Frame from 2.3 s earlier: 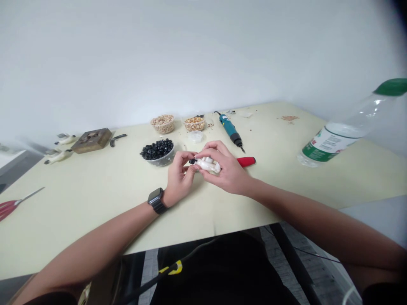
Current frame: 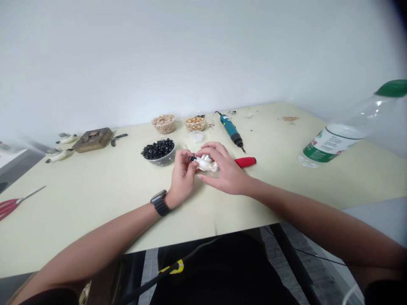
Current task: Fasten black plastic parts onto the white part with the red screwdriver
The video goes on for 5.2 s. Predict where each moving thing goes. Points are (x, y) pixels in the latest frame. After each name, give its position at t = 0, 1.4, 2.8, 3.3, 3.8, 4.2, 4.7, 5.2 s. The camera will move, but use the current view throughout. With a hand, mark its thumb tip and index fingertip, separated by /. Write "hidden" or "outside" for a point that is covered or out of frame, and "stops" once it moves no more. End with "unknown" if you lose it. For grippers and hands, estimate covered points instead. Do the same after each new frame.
white plastic part: (207, 164) (199, 171) (196, 176) (194, 181) (195, 183) stops
red-handled screwdriver: (245, 162) (234, 144) (236, 153) (238, 156) (238, 157) stops
small black plastic part: (192, 158) (188, 159) (188, 162) (189, 166) (190, 168) stops
left hand: (199, 160)/(190, 157) (192, 161)/(188, 158) (192, 167)/(190, 163) (193, 170)/(191, 167) (195, 173)/(192, 169) stops
right hand: (202, 172)/(199, 155) (234, 146)/(228, 143) (236, 161)/(234, 153) (239, 163)/(235, 159) (239, 162)/(239, 159) (239, 167)/(240, 160) (238, 167)/(240, 161) (240, 170)/(239, 162)

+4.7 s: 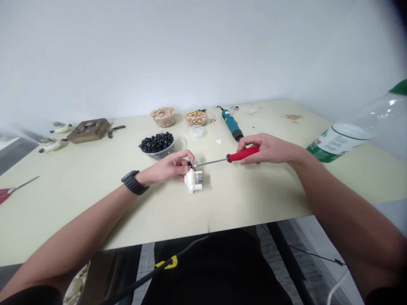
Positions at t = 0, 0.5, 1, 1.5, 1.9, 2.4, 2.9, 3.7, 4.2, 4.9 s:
white plastic part: (193, 180) (193, 180) (193, 179) (195, 177) (201, 166) (204, 163) (200, 162) (188, 160) (188, 161) (183, 158)
red-handled screwdriver: (239, 155) (240, 157) (238, 156) (240, 156) (226, 147) (221, 148) (215, 152) (234, 149) (234, 151) (228, 154)
small black plastic part: (189, 164) (190, 164) (190, 163) (190, 161) (190, 154) (194, 151) (193, 149) (186, 146) (186, 146) (180, 147)
left hand: (194, 169)/(191, 165) (195, 169)/(192, 166) (194, 168)/(192, 165) (194, 166)/(191, 162) (196, 158)/(192, 155) (200, 154)/(199, 161) (204, 154)/(202, 156) (192, 158)/(190, 153) (192, 158)/(190, 154) (188, 161)/(186, 155)
right hand: (239, 164)/(241, 157) (240, 167)/(239, 158) (238, 162)/(237, 162) (242, 167)/(240, 160) (221, 160)/(219, 155) (211, 167)/(214, 155) (206, 165)/(213, 157) (229, 157)/(228, 153) (229, 159)/(228, 155) (224, 160)/(224, 153)

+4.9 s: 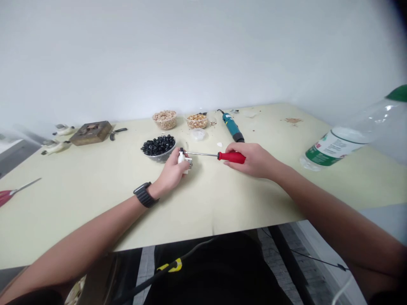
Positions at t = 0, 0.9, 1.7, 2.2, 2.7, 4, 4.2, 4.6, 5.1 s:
red-handled screwdriver: (230, 157) (227, 159) (230, 159) (228, 159) (227, 158) (226, 160) (228, 162) (227, 156) (229, 165)
right hand: (226, 163)/(225, 156) (222, 165)/(220, 162) (222, 167)/(228, 166) (220, 161)/(225, 167) (221, 161)/(226, 160) (222, 161)/(223, 160) (221, 162)/(225, 169) (223, 159)/(223, 156) (221, 161)/(222, 170)

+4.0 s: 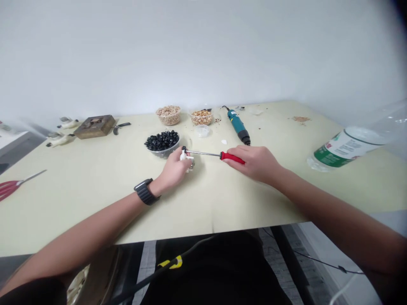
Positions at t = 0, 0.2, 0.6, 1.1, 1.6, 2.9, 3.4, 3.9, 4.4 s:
white plastic part: (187, 158) (188, 158) (188, 157) (188, 158) (205, 164) (231, 172) (227, 176) (224, 174) (221, 171)
red-handled screwdriver: (231, 158) (233, 160) (232, 154) (234, 163) (228, 151) (239, 151) (234, 158) (231, 159) (233, 151)
small black plastic part: (184, 148) (186, 146) (184, 146) (186, 146) (194, 153) (213, 168) (210, 170) (209, 171) (207, 172)
left hand: (192, 163)/(190, 158) (190, 162)/(190, 155) (191, 160)/(189, 156) (192, 164)/(191, 155) (210, 159)/(203, 158) (219, 171)/(214, 169) (216, 173)/(210, 173) (214, 174)/(211, 174) (211, 175)/(209, 176)
right hand: (227, 158)/(228, 157) (226, 159)/(229, 166) (228, 157)/(227, 153) (226, 158)/(226, 168) (218, 161)/(218, 157) (234, 166)/(230, 161) (229, 173)/(227, 165) (226, 172)/(226, 166) (225, 162)/(223, 156)

